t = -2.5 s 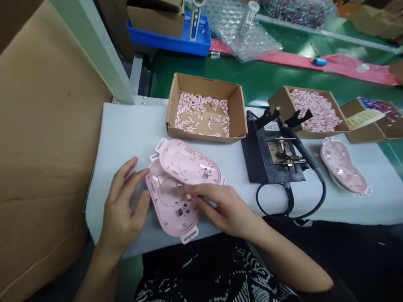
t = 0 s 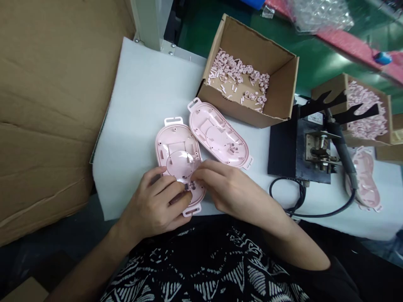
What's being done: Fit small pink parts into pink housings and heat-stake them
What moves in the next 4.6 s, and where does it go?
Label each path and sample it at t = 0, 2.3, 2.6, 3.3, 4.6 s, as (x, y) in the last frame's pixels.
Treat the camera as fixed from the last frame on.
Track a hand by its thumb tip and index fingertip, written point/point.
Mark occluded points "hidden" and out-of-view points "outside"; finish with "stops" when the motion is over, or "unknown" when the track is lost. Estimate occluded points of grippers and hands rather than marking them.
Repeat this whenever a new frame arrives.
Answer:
pink oval plastic housing: (180, 166) hidden (125, 141) stops
pink oval plastic housing: (219, 134) hidden (231, 169) (220, 175) (215, 176)

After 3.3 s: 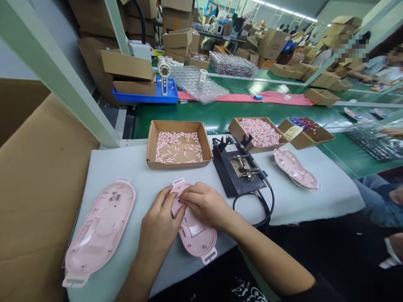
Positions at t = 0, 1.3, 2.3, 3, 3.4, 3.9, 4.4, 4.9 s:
pink oval plastic housing: (101, 231) (101, 231) (101, 231) (101, 231) (101, 231) (101, 231) (109, 229) (108, 229)
right hand: (185, 201)/(180, 201) (180, 192)/(178, 192) (181, 192)/(175, 192) (188, 199)/(184, 189) (195, 153)/(192, 150) (186, 146)/(181, 146) (119, 198)/(117, 205) (114, 205)/(104, 210)

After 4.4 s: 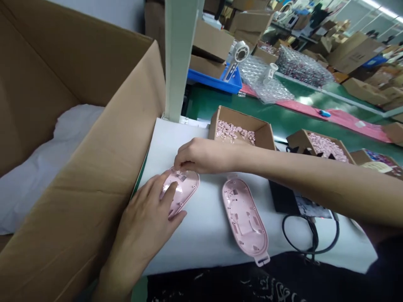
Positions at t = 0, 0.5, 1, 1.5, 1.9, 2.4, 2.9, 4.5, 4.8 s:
pink oval plastic housing: (173, 193) (174, 192) (173, 194) (173, 194) (173, 194) (174, 192) (167, 183) (163, 182) (163, 182)
left hand: (178, 207)/(177, 183) (178, 208)/(176, 187) (180, 208)/(178, 188) (179, 206)/(177, 189) (182, 208)/(177, 183) (185, 204)/(178, 181) (187, 194)/(180, 172) (234, 198)/(239, 191) (232, 201)/(236, 191)
right hand: (184, 167)/(180, 173) (185, 173)/(172, 174) (181, 180)/(182, 177) (180, 179)/(188, 176) (182, 174)/(187, 175) (185, 172)/(180, 168) (257, 147)/(251, 142) (290, 210)/(290, 200) (293, 212)/(282, 198)

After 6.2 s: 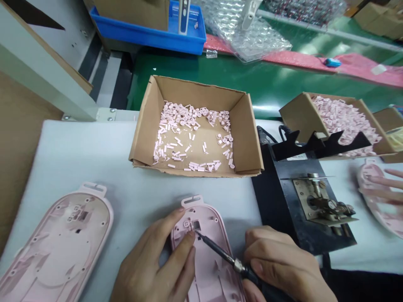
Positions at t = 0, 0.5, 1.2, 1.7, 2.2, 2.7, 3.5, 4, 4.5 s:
pink oval plastic housing: (60, 247) (60, 247) (60, 247) (60, 247) (60, 247) (60, 247) (60, 247) (60, 247) (73, 275)
pink oval plastic housing: (207, 258) (204, 260) (203, 250) (202, 247) (209, 266) (210, 277) (208, 274) (210, 294) outside
black soldering iron: (261, 285) (256, 287) (244, 275) (240, 271) (266, 293) (282, 300) (272, 298) outside hidden
left hand: (183, 245)/(190, 236) (185, 246)/(191, 234) (176, 249)/(189, 233) (174, 249)/(188, 233) (181, 257)/(192, 236) (185, 255)/(193, 235) (186, 255)/(193, 235) (193, 250)/(197, 232) (99, 276)/(87, 238)
right hand: (245, 267)/(255, 275) (240, 263)/(248, 277) (234, 256)/(245, 282) (232, 252)/(248, 278) (234, 266)/(246, 275) (262, 292)/(255, 274) (244, 266)/(247, 280) unknown

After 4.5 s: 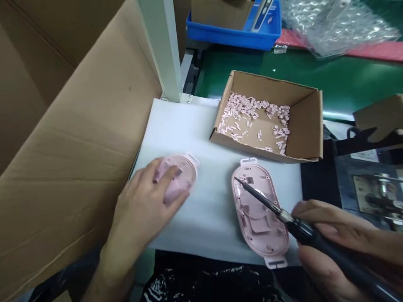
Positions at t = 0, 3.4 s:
pink oval plastic housing: (169, 183) (180, 197)
black soldering iron: (318, 242) (239, 213)
left hand: (180, 189)/(175, 167) (175, 197)/(188, 186)
right hand: (283, 235)/(302, 238) (217, 199)/(223, 208)

